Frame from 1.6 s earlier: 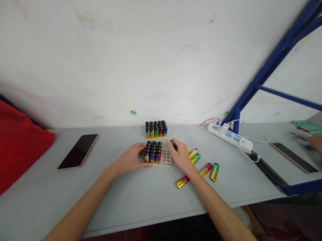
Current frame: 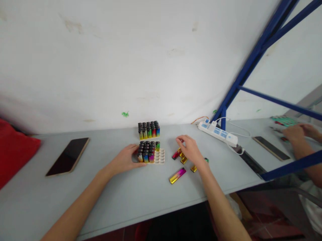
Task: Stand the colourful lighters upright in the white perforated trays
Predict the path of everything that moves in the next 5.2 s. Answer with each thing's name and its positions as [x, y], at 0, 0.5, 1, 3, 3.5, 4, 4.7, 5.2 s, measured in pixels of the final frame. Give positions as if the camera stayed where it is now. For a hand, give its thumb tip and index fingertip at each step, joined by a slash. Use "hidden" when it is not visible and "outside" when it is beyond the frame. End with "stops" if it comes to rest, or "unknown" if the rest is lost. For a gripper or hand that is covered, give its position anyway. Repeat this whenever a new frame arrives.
green and gold lighter: [206, 161] [206, 161] [202, 169] [173, 136] [175, 139] [174, 136] [170, 137] [163, 140]
left hand: [146, 164]/[142, 154] [146, 163]/[141, 155] [146, 163]/[142, 153] [149, 160]/[145, 149] stops
right hand: [176, 140]/[175, 141] [201, 162]/[203, 150] [190, 173]/[196, 154] [168, 136]/[166, 138] [168, 136]/[172, 144] [169, 134]/[171, 139] [163, 135]/[167, 142] [159, 138]/[167, 145]

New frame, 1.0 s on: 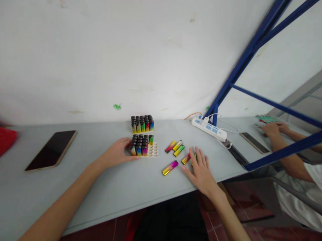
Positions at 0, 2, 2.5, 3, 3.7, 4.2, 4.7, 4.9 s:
green and gold lighter: [194, 161] [167, 129] [168, 133] [168, 129] [164, 131] [156, 133] [153, 137] [152, 137]
right hand: [182, 165]/[188, 148] [161, 130]/[159, 133] [161, 130]/[165, 138] [163, 128]/[164, 134] [157, 129]/[161, 136] [153, 132]/[160, 139] [148, 141]/[155, 144] [153, 139]/[158, 141]

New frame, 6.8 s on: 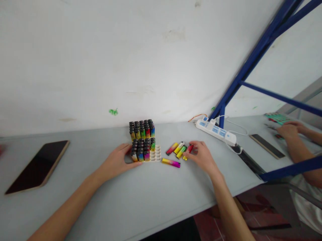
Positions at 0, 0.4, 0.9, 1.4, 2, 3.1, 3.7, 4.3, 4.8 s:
red and gold lighter: [188, 152] [182, 136] [167, 138] [165, 144] [156, 147] [152, 149] stops
white and gold lighter: [179, 147] [179, 147] [179, 147] [179, 147] [179, 147] [179, 147] [179, 147] [173, 151] [166, 145]
right hand: [182, 153]/[187, 145] [179, 131]/[179, 127] [160, 134]/[166, 145] [157, 141]/[165, 150] [155, 146]/[158, 150] [180, 138]/[184, 143] [170, 151]/[176, 142] [169, 158]/[171, 141] [166, 143]/[167, 132]

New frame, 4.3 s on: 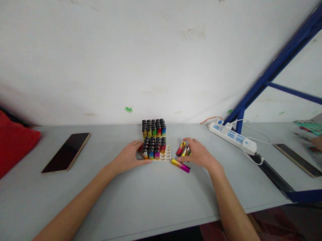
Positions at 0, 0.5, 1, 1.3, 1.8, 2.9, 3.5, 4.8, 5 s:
white and gold lighter: [185, 151] [180, 145] [176, 142] [179, 144] [178, 144] [166, 151] [163, 149] stops
purple and gold lighter: [181, 165] [181, 165] [181, 165] [181, 165] [181, 165] hidden [180, 165] [187, 141] [186, 141]
right hand: [178, 159]/[182, 141] [177, 143]/[179, 132] [171, 139]/[174, 148] [172, 142]/[179, 152] [172, 141]/[178, 151] [160, 152]/[165, 154] [184, 169]/[184, 165] [171, 139]/[175, 148] [171, 137]/[175, 148]

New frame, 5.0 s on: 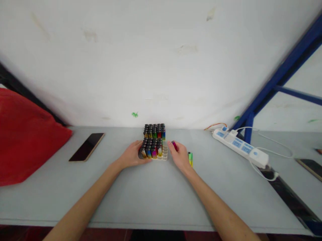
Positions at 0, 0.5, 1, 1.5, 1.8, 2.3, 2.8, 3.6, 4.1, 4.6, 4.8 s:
purple and gold lighter: [175, 145] [169, 143] [161, 150] [152, 155] stops
green and gold lighter: [191, 159] [191, 159] [191, 159] [191, 159] [191, 159] [193, 160] [187, 142] [175, 148] [175, 146] [167, 147] [166, 147]
right hand: [168, 141]/[173, 152] [166, 143]/[170, 150] [164, 149]/[169, 156] [160, 157]/[165, 159] [183, 141]/[184, 143] [188, 155]/[194, 158] [183, 140]/[186, 141] [168, 142]/[176, 154] [169, 142]/[173, 151] [166, 145]/[171, 152] [164, 146]/[169, 152]

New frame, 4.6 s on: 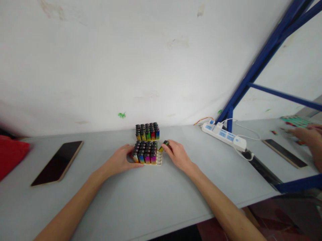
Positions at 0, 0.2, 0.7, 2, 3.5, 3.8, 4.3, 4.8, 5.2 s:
red and gold lighter: hidden hidden hidden [184, 152] [174, 145] [173, 147] [169, 149] [164, 148] [161, 147]
left hand: [143, 164]/[137, 157] [143, 164]/[138, 157] [141, 168]/[135, 158] [144, 161]/[140, 151] [146, 163]/[139, 156] stops
right hand: [161, 144]/[167, 152] [160, 146]/[165, 151] [158, 150]/[160, 149] [182, 142]/[178, 145] [167, 140]/[173, 151] [166, 143]/[172, 153] [164, 145]/[168, 152] [160, 148]/[164, 153] [158, 149]/[164, 154]

